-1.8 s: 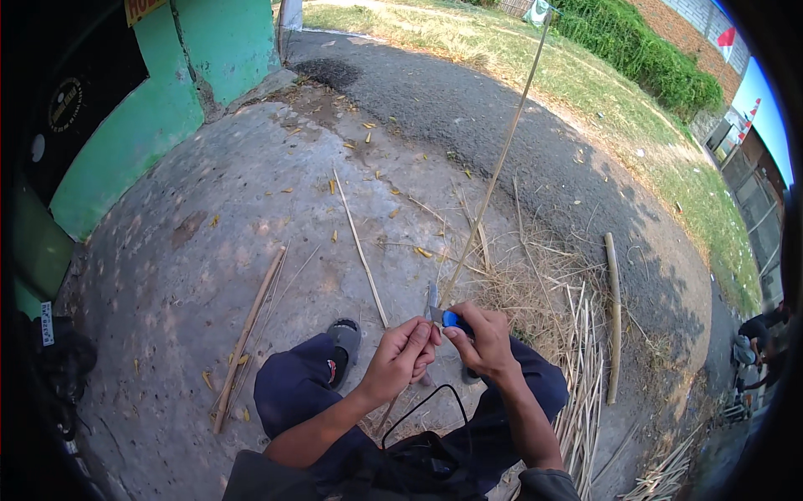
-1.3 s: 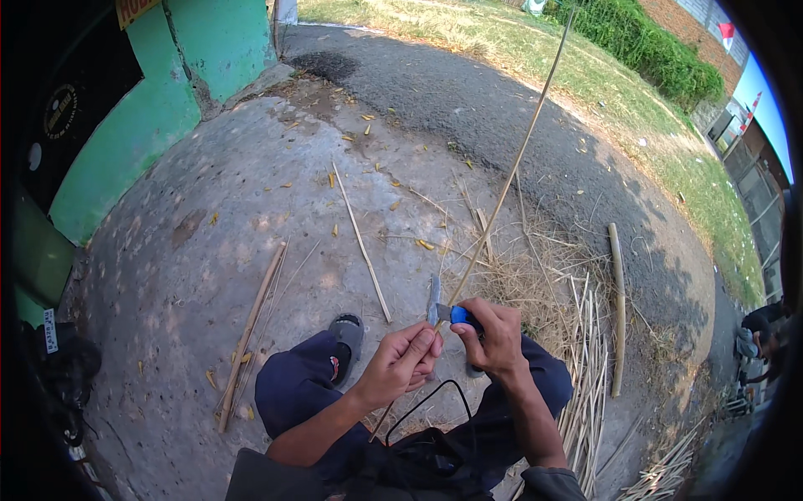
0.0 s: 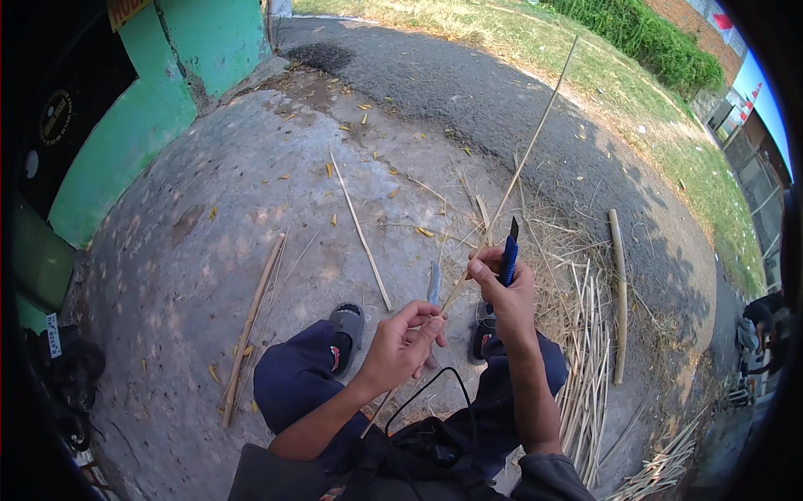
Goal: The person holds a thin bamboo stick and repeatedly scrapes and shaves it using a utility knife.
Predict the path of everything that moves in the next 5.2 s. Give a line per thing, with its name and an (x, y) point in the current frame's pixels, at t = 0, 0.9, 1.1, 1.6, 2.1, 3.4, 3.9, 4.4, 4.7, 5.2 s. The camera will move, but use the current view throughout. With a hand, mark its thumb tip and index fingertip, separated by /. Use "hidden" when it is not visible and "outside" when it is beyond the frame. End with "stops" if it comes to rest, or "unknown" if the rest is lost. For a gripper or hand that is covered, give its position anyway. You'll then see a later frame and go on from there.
thin bamboo stick: (491, 225) (468, 217) (467, 215) (496, 227) (466, 218) (457, 215) (470, 214) (498, 224) (527, 236) (496, 233)
blue utility knife: (509, 256) (448, 301) (446, 300) (498, 252) (443, 303) (439, 304) (471, 267) (517, 257) (545, 257) (507, 271)
left hand: (437, 319)/(448, 326) (425, 313)/(433, 316) (424, 314)/(433, 317) (437, 332)/(443, 338) (423, 318)/(430, 321) (422, 316)/(426, 327) (427, 322)/(433, 330) (438, 329)/(442, 335) (450, 337)/(447, 338) (447, 320)/(450, 324)
right hand: (471, 264)/(471, 262) (442, 313)/(453, 303) (440, 312)/(453, 303) (486, 260)/(496, 263) (438, 315)/(451, 305) (432, 317)/(448, 307) (459, 280)/(472, 280) (512, 260)/(506, 257) (509, 258)/(507, 248) (479, 274)/(475, 266)

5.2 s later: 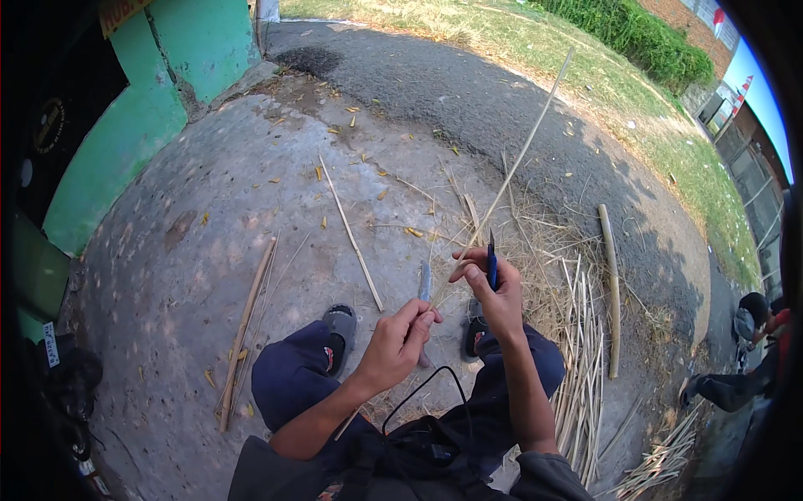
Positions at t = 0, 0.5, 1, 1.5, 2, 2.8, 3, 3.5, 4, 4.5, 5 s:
thin bamboo stick: (479, 229) (466, 207) (496, 223) (517, 222) (520, 223) (466, 230) (478, 237) (513, 248) (508, 236) (457, 218) (461, 229)
blue utility knife: (492, 266) (445, 286) (488, 262) (515, 246) (526, 234) (545, 236) (524, 244) (561, 247) (587, 253) (533, 246) (484, 250)
left hand: (433, 316)/(437, 320) (420, 312)/(424, 318) (432, 330)/(435, 336) (439, 342)/(442, 352) (437, 351)/(441, 362) (410, 336)/(413, 343) (420, 335)/(422, 341) (433, 344)/(434, 345) (429, 341)/(432, 343) (408, 317)/(417, 324) (414, 318)/(434, 326)
right hand: (463, 269)/(460, 262) (432, 297)/(444, 286) (471, 268)/(484, 264) (501, 251)/(512, 250) (514, 236)/(523, 240) (538, 231)/(520, 224) (503, 240)/(496, 225) (543, 233)/(536, 231) (586, 234)/(576, 233) (512, 243)/(519, 227) (449, 266)/(451, 254)

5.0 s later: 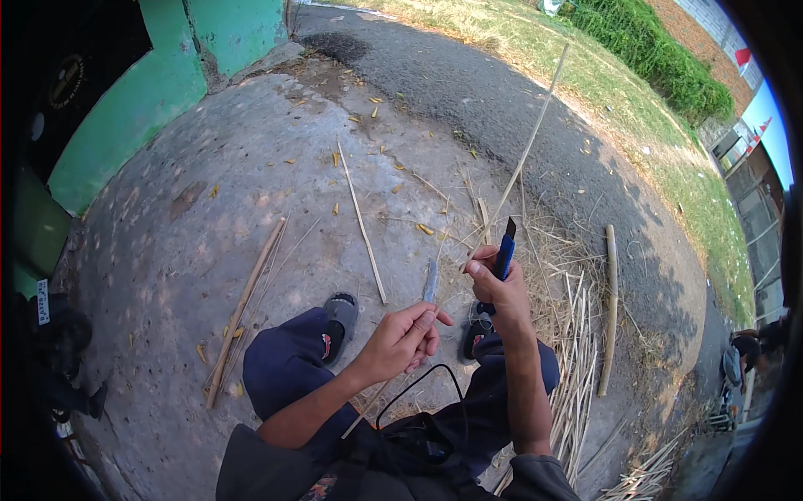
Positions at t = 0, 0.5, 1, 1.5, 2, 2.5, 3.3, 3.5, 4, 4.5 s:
thin bamboo stick: (486, 230) (484, 239) (454, 226) (463, 222) (459, 217) (526, 242) (578, 302) (474, 254) (495, 237) (537, 256)
blue utility knife: (504, 254) (511, 252) (446, 290) (444, 295) (442, 288) (541, 240) (619, 237) (583, 244) (583, 238) (598, 250)
left hand: (432, 313)/(448, 324) (433, 323)/(439, 330) (425, 303)/(422, 301) (429, 305)/(418, 304) (426, 303)/(415, 303) (443, 335)/(433, 331) (415, 396)/(404, 389) (373, 380)/(363, 376) (432, 317)/(425, 309) (440, 334)/(434, 326)
right hand: (470, 266)/(471, 254) (494, 246)/(500, 229) (442, 298)/(448, 274) (439, 305)/(449, 295) (436, 298)/(448, 289) (538, 245)/(525, 253) (618, 231)/(604, 236) (586, 234)/(571, 243) (571, 218)/(561, 208) (581, 231)/(578, 231)

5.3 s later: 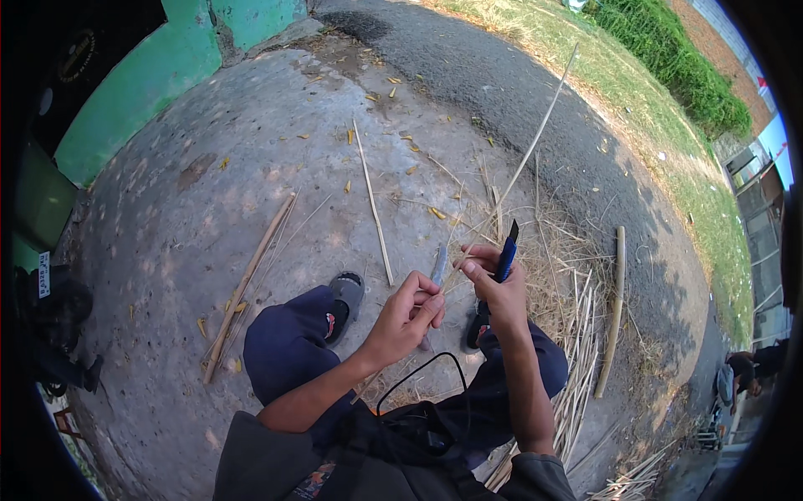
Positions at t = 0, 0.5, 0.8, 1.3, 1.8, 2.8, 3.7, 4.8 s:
thin bamboo stick: (481, 227) (477, 214) (483, 215) (498, 219) (503, 235) (480, 210) (457, 204) (492, 218)
blue utility knife: (507, 257) (462, 280) (461, 279) (499, 272) (509, 246) (448, 287) (537, 242) (459, 277)
left hand: (440, 295)/(437, 295) (434, 291)/(435, 310) (437, 296)/(437, 316) (440, 303)/(446, 325) (443, 312)/(451, 334) (427, 296)/(425, 298) (429, 292)/(429, 287) (435, 292)/(437, 305)
right hand: (466, 265)/(465, 250) (457, 284)/(462, 277) (454, 287)/(465, 281) (499, 271)/(501, 272) (497, 256)/(500, 257) (439, 295)/(455, 291) (536, 247)/(524, 249) (453, 286)/(463, 280)

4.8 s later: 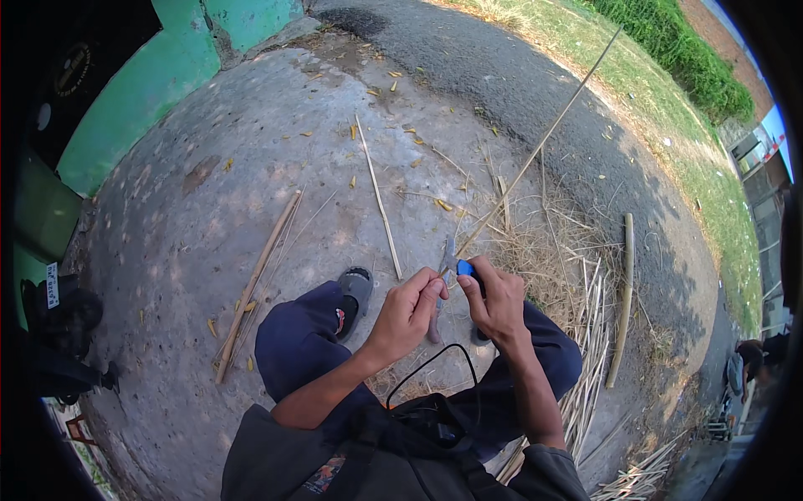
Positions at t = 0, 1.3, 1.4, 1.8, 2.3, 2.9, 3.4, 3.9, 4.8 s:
thin bamboo stick: (496, 207) (488, 201) (487, 201) (519, 212) (488, 205) (488, 197) (496, 199) (554, 213) (580, 223)
blue utility knife: (464, 268) (466, 271) (467, 270) (569, 223) (464, 280) (468, 264) (576, 251) (546, 260) (601, 269)
left hand: (440, 284)/(443, 297) (440, 293)/(439, 312) (441, 295)/(439, 315) (447, 312)/(448, 331) (444, 294)/(449, 306) (440, 295)/(442, 308) (450, 302)/(454, 314) (481, 303)/(484, 309) (507, 303)/(511, 322)
right hand: (458, 277)/(469, 271) (458, 279)/(470, 273) (459, 279)/(471, 273) (566, 226)/(553, 231) (456, 290)/(468, 281) (456, 273)/(473, 267) (592, 237)/(562, 235) (506, 267)/(505, 254) (582, 253)/(579, 249)

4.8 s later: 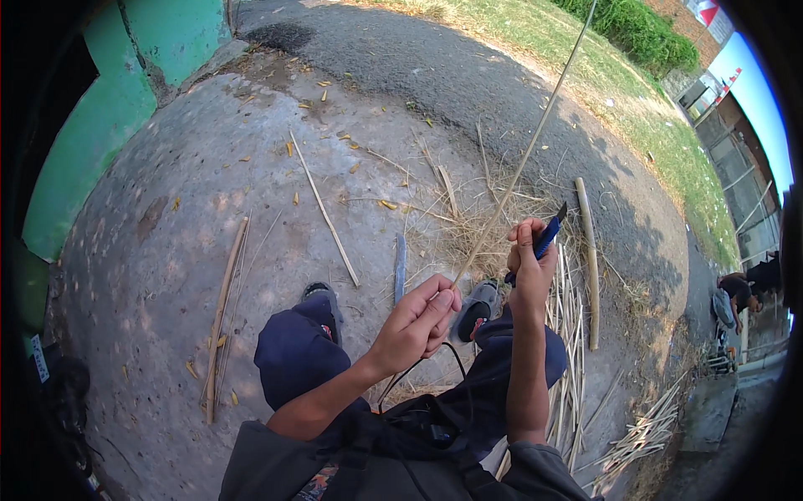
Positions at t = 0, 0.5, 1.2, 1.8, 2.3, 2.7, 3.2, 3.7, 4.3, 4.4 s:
thin bamboo stick: (507, 197) (468, 186) (465, 182) (472, 186) (521, 190) (467, 183) (467, 181) (481, 177) (472, 166) (468, 164)
blue utility knife: (546, 238) (507, 232) (448, 264) (454, 266) (542, 198) (446, 268) (447, 259) (496, 230) (561, 218) (533, 224)
left hand: (446, 291)/(455, 309) (436, 282)/(447, 300) (427, 277)/(436, 282) (433, 281)/(441, 292) (436, 304)/(442, 313) (421, 288)/(430, 298) (419, 289)/(423, 303) (425, 297)/(429, 300) (419, 292)/(426, 297) (417, 290)/(424, 296)
right hand: (522, 226)/(519, 223) (481, 237)/(468, 226) (439, 277)/(448, 263) (443, 278)/(457, 266) (530, 203)/(526, 208) (438, 280)/(448, 267) (442, 265)/(454, 256) (479, 233)/(467, 229) (531, 207)/(532, 200) (499, 224)/(502, 211)

